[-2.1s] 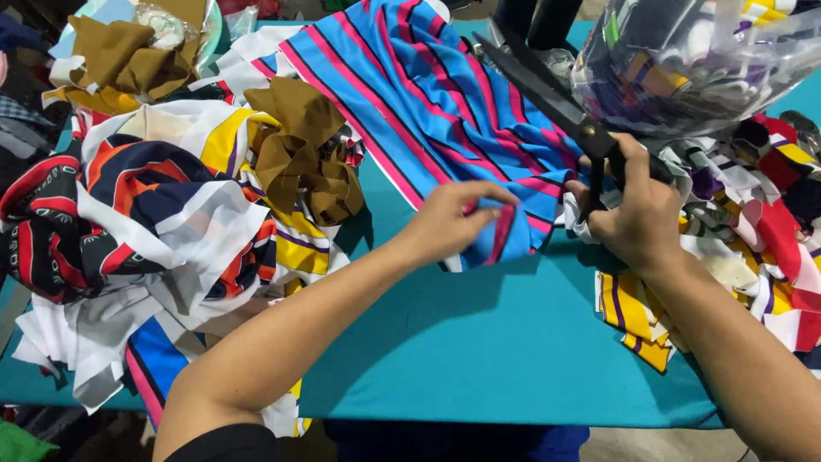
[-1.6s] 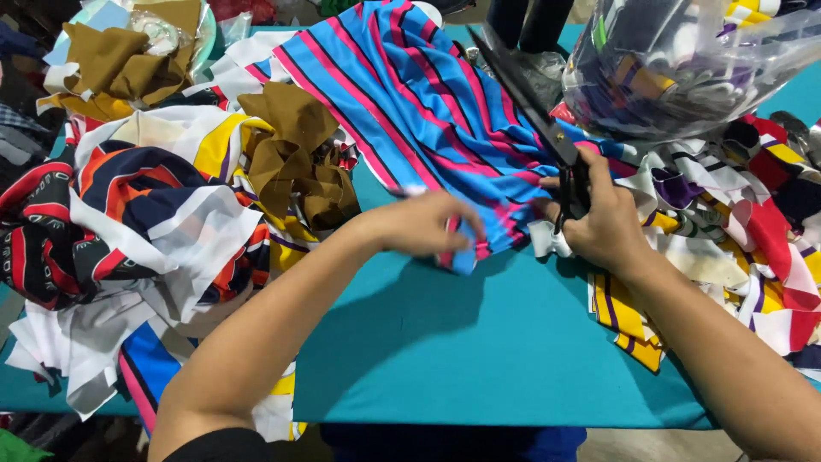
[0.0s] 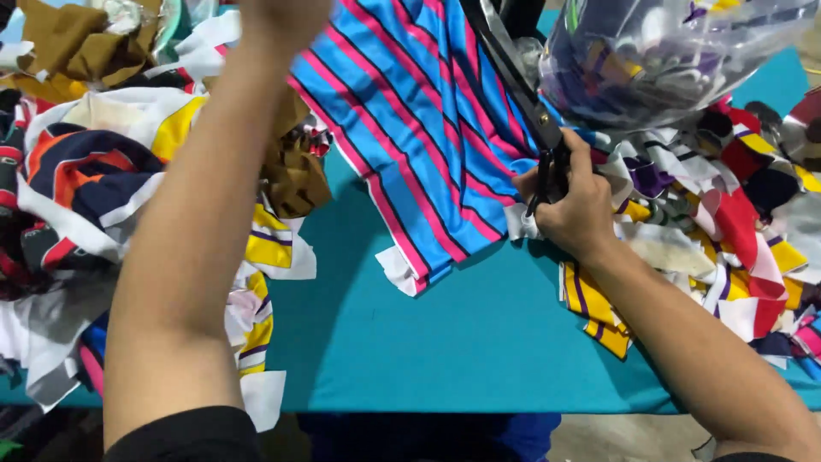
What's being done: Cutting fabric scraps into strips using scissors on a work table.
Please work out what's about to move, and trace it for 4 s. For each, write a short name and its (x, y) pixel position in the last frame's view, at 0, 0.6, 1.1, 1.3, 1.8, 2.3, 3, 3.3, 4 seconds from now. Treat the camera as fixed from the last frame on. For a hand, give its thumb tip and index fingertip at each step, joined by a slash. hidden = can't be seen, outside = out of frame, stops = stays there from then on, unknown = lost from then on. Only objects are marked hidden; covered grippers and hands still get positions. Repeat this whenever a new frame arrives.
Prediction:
large black-handled tailor scissors: (539, 118) (524, 140) (492, 148) (491, 146) (512, 129) (539, 116) (509, 185) (508, 200) (462, 205)
blue fabric with pink and black stripes: hidden (407, 108) (405, 109) (404, 108) (407, 106) (400, 101) (405, 89) (401, 89) (406, 86)
right hand: (512, 180)/(548, 136) (506, 191)/(543, 145) (496, 212)/(505, 148) (497, 209)/(507, 147) (503, 189)/(532, 137) (506, 188)/(545, 131) (596, 225)/(530, 193) (601, 232)/(530, 214) (517, 257)/(466, 225)

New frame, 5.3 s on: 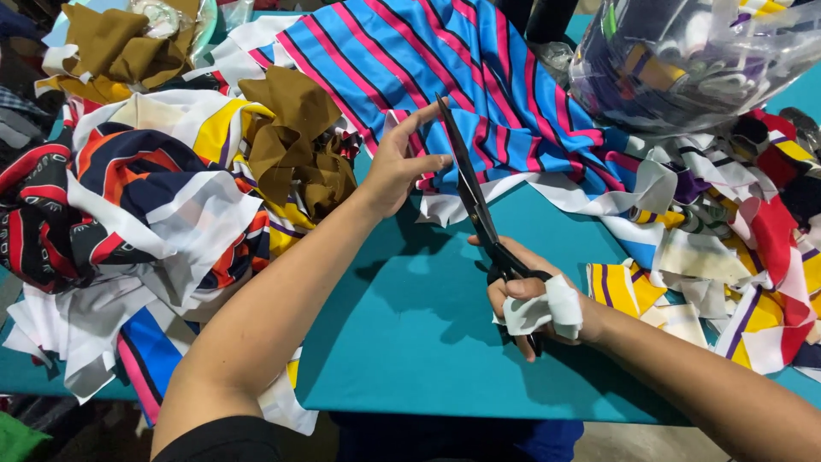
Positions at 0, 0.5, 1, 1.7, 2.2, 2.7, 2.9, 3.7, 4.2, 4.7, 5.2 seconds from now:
left hand: (454, 159)/(445, 98) (452, 162)/(433, 95) (448, 167)/(428, 97) (453, 171)/(428, 98) (452, 157)/(435, 96) (450, 163)/(435, 95) (454, 164)/(433, 95) (442, 145)/(426, 92) (447, 161)/(430, 91) (448, 162)/(429, 93) (446, 153)/(430, 89)

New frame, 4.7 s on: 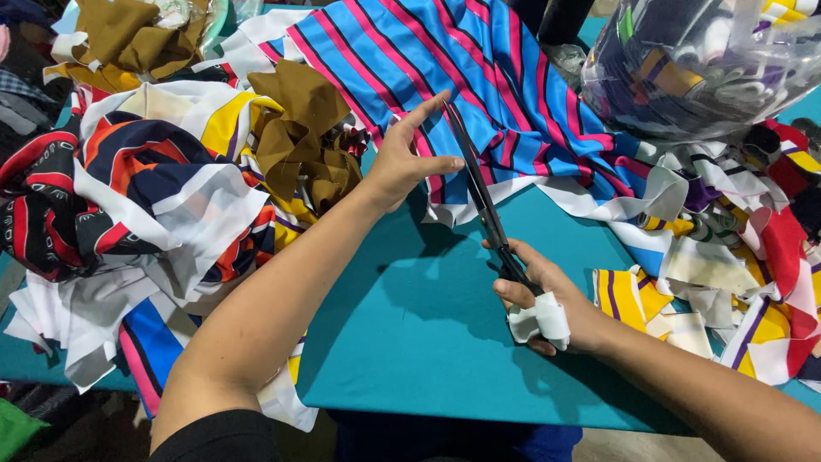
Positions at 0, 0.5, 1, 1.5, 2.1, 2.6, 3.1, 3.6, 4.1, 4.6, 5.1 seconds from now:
left hand: (457, 161)/(439, 91) (454, 152)/(441, 87) (453, 160)/(439, 89) (452, 149)/(441, 86) (458, 164)/(441, 89) (453, 136)/(444, 86) (457, 160)/(442, 88) (450, 156)/(437, 88) (448, 151)/(437, 82) (452, 161)/(437, 85) (459, 155)/(441, 85)

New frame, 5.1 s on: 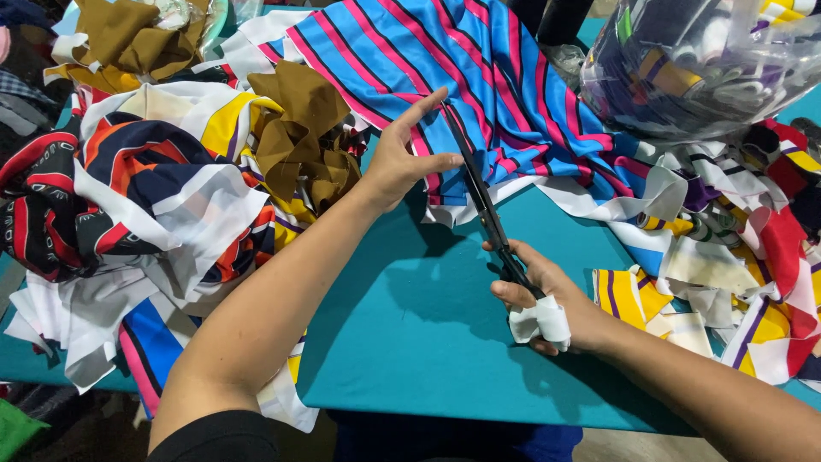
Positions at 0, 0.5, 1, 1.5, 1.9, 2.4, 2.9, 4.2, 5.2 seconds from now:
left hand: (459, 155)/(440, 85) (451, 142)/(438, 81) (455, 155)/(434, 82) (449, 143)/(436, 81) (453, 155)/(438, 81) (451, 140)/(440, 82) (459, 156)/(444, 83) (450, 143)/(446, 90) (429, 119)/(434, 88)
right hand: (492, 289)/(484, 248) (497, 283)/(481, 250) (497, 281)/(484, 248) (491, 287)/(480, 249) (494, 286)/(480, 248) (493, 287)/(482, 250) (503, 282)/(481, 243) (499, 283)/(481, 241) (499, 284)/(505, 232)

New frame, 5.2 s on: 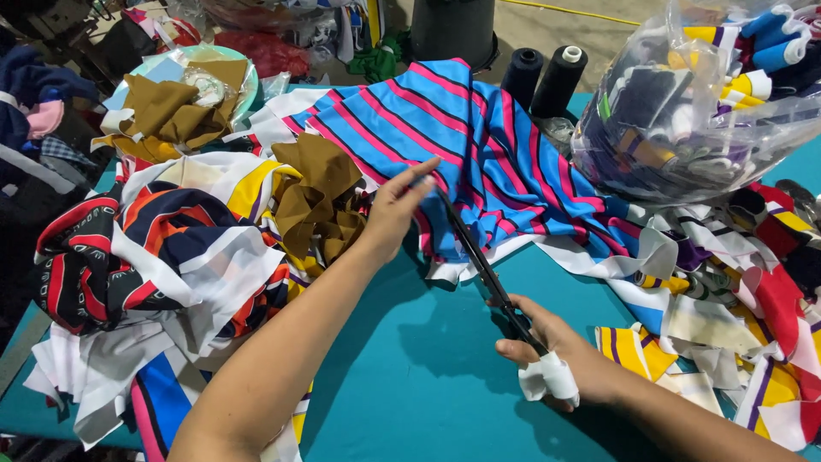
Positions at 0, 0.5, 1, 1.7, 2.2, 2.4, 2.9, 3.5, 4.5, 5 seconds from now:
large black-handled tailor scissors: (488, 273) (598, 209) (491, 175) (591, 184) (560, 185) (565, 185) (570, 185) (577, 178) (555, 191) (561, 183)
blue fabric with pink and black stripes: (462, 160) (462, 163) (452, 162) (455, 169) (449, 179) (458, 184) (460, 189) (477, 179) stops
left hand: (434, 185)/(438, 158) (413, 186)/(420, 161) (418, 194)/(424, 158) (455, 219)/(467, 202) (432, 254)/(431, 243) (413, 136)/(407, 133) (399, 134)/(389, 130) (413, 133)/(421, 127) (461, 306)/(467, 291) (468, 277)/(429, 260)
right hand: (503, 342)/(508, 289) (576, 286)/(604, 218) (524, 241)/(515, 179) (587, 270)/(622, 197) (551, 251)/(579, 193) (551, 250)/(584, 198) (547, 248)/(583, 198) (553, 241)/(594, 189) (544, 250)/(567, 193) (553, 247)/(583, 192)

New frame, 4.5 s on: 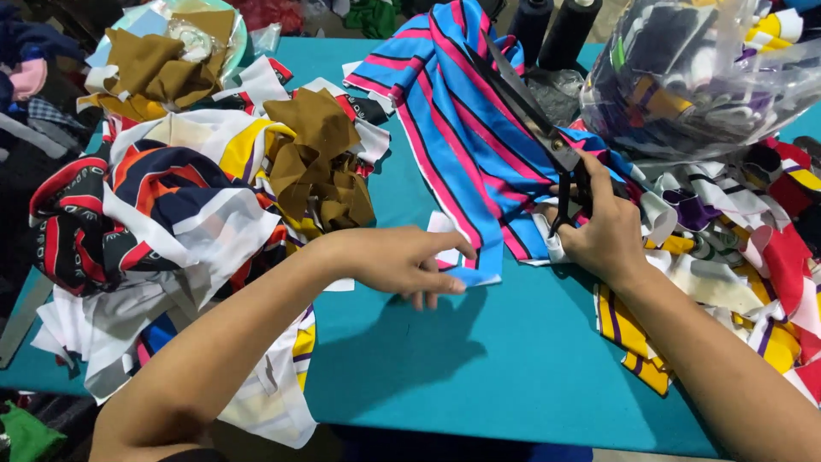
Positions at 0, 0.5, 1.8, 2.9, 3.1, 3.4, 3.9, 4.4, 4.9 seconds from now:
large black-handled tailor scissors: (559, 150) (566, 142) (556, 149) (544, 160) (535, 162) (539, 161) (576, 154) (547, 142) (514, 136)
left hand: (458, 267)/(465, 254) (467, 240)/(428, 223) (404, 99)/(388, 106) (463, 186)/(481, 176) (454, 170)/(467, 156) (468, 181)/(485, 175) (474, 182)/(489, 174) (477, 190)/(496, 179) (464, 179)/(480, 148)
right hand: (545, 212)/(571, 152) (555, 209)/(589, 151) (549, 213)/(580, 151) (526, 226)/(560, 167) (533, 223)/(552, 163) (539, 220)/(559, 161) (574, 230)/(565, 191) (532, 192)/(544, 135) (517, 204)/(520, 157)

